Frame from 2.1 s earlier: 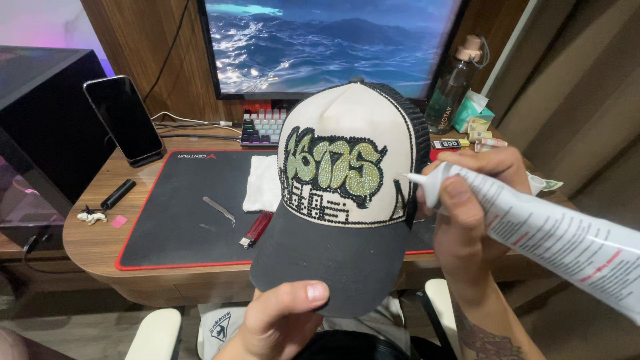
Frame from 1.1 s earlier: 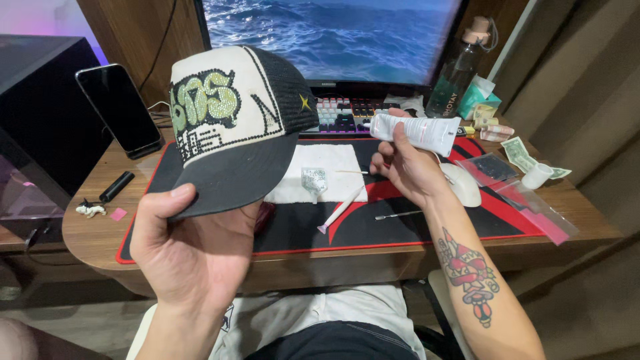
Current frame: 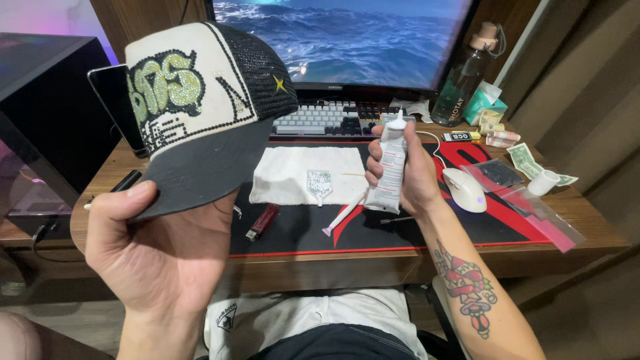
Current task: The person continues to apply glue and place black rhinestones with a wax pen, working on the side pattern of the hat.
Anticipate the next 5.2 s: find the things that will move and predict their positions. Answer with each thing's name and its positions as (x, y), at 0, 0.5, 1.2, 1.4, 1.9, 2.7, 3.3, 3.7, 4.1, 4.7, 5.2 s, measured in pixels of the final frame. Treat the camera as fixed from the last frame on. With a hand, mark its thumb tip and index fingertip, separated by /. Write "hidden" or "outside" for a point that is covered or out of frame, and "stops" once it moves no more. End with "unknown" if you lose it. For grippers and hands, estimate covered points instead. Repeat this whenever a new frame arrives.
black and white trucker cap: (208, 115) (216, 117) (221, 119) (220, 120) (223, 120) (221, 122) (225, 122) (226, 123) (239, 126) (256, 134) (289, 161)
B-7000 glue tube: (388, 165) (388, 167) (388, 170) (388, 170) (434, 153) (361, 154) (386, 169) stops
white wax pen with pink tip: (345, 212) (345, 212) (345, 212) (345, 212) (345, 212) (345, 212) (342, 213) (356, 149) (356, 201) (357, 209) (357, 209)
cotton swab: (354, 175) (354, 175) (354, 175) (354, 175) (354, 175) (354, 175) (354, 175) hidden hidden hidden (409, 108)
left hand: (146, 191)/(168, 147) (152, 191)/(172, 154) (159, 189)/(178, 149) (158, 189)/(176, 150) (161, 190)/(179, 151) (166, 187)/(182, 140) (168, 188)/(183, 143) (173, 187)/(190, 131) (191, 188)/(205, 139) (212, 192)/(231, 149) (264, 221)/(276, 187)
right hand: (410, 124)/(372, 132) (402, 129)/(368, 137) (393, 136)/(370, 140) (399, 132)/(375, 140) (410, 139)/(420, 142) (350, 163)/(355, 147) (356, 204)/(351, 202) (354, 170)/(357, 169) (363, 186)/(349, 181) (361, 173)/(363, 177) (413, 125)/(408, 106)

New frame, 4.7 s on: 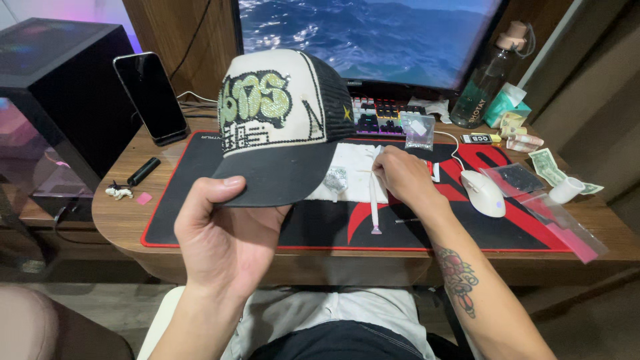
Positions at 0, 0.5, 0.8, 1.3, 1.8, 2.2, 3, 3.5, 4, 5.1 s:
black and white trucker cap: (282, 125) (312, 154) (341, 170) (327, 202) (325, 206) (325, 206) (327, 207) (325, 208) (326, 208) (331, 211)
cotton swab: hidden (436, 105) (463, 143) (423, 189) (416, 198) (416, 199) (417, 198) (413, 199) (415, 200) (418, 205)
left hand: (237, 181)/(256, 139) (285, 213)/(298, 179) (254, 198)/(303, 164) (236, 230)/(264, 166) (236, 241)/(263, 175) (238, 242)/(265, 175) (242, 242)/(264, 176) (243, 242)/(272, 175) (244, 243)/(272, 175) (250, 247)/(274, 181)
right hand: (377, 170)/(379, 175) (438, 123)/(433, 103) (468, 141)/(457, 150) (427, 184)/(432, 184) (424, 193)/(425, 190) (428, 195)/(427, 190) (426, 194)/(427, 190) (418, 197)/(420, 189) (422, 197)/(423, 190) (427, 203)/(427, 194)

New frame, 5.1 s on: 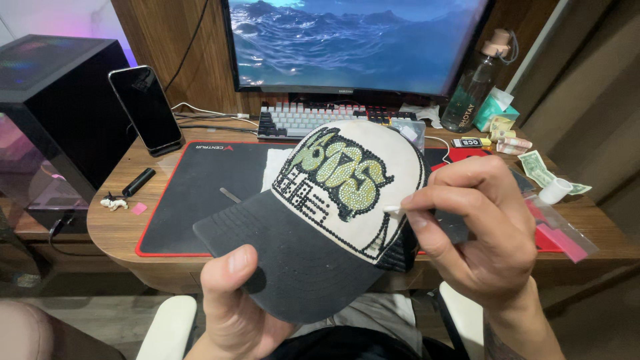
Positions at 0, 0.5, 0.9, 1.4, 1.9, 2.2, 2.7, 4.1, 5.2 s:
black and white trucker cap: (320, 216) (318, 216) (318, 217) (326, 214) (344, 208) (346, 209) (346, 211) (277, 163) (328, 207)
cotton swab: (401, 208) (408, 207) (406, 207) (420, 202) (434, 196) (442, 192) (442, 196) (387, 188) hidden
left hand: (242, 253)/(265, 189) (239, 252)/(263, 187) (240, 253)/(266, 192) (266, 277)/(287, 211) (311, 308)/(339, 233) (321, 318)/(346, 240) (308, 357)/(330, 310) (167, 178)/(227, 143) (252, 203)/(303, 185)
right hand: (413, 207)/(412, 198) (423, 204)/(420, 198) (417, 204)/(418, 197) (417, 198)/(413, 193) (447, 188)/(446, 189) (436, 186)/(436, 185) (436, 190)/(434, 189) (375, 169)/(378, 146) unknown

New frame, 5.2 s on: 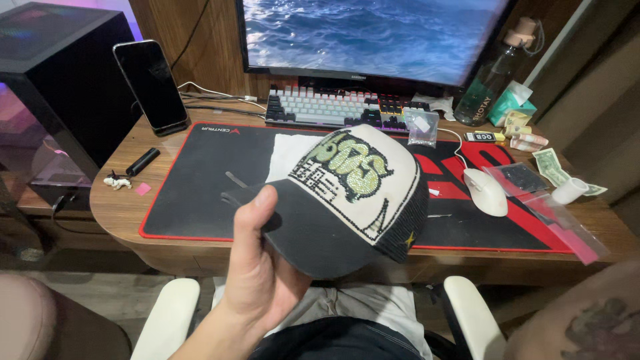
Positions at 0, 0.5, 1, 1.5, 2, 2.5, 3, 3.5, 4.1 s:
black and white trucker cap: (342, 200) (348, 217) (349, 220) (349, 223) stops
B-7000 glue tube: hidden (557, 155) (534, 166) (547, 193) (540, 196) (538, 198) (533, 197) (532, 193) (532, 192)
left hand: (263, 192)/(316, 175) (267, 208)/(322, 193) (270, 212)/(323, 196) (275, 218)/(323, 193) (276, 219)/(324, 194) (276, 220)/(326, 194) (278, 223)/(322, 195) stops

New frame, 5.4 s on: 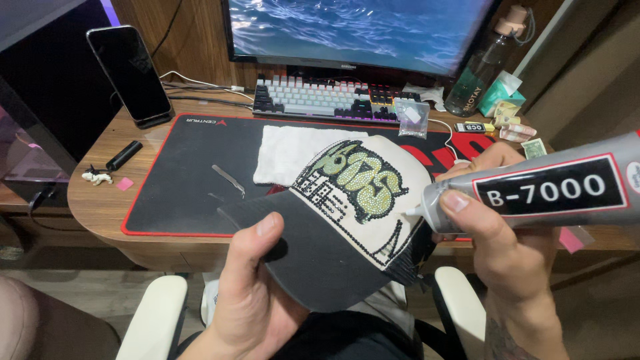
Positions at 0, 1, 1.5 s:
black and white trucker cap: (338, 222) (319, 184) (245, 107)
B-7000 glue tube: (535, 190) (482, 128) (459, 149)
left hand: (269, 220)/(319, 195) (264, 190)/(298, 169) (41, 144)/(166, 72)
right hand: (453, 196)/(467, 196) (440, 130)/(461, 97) (443, 124)/(461, 101)

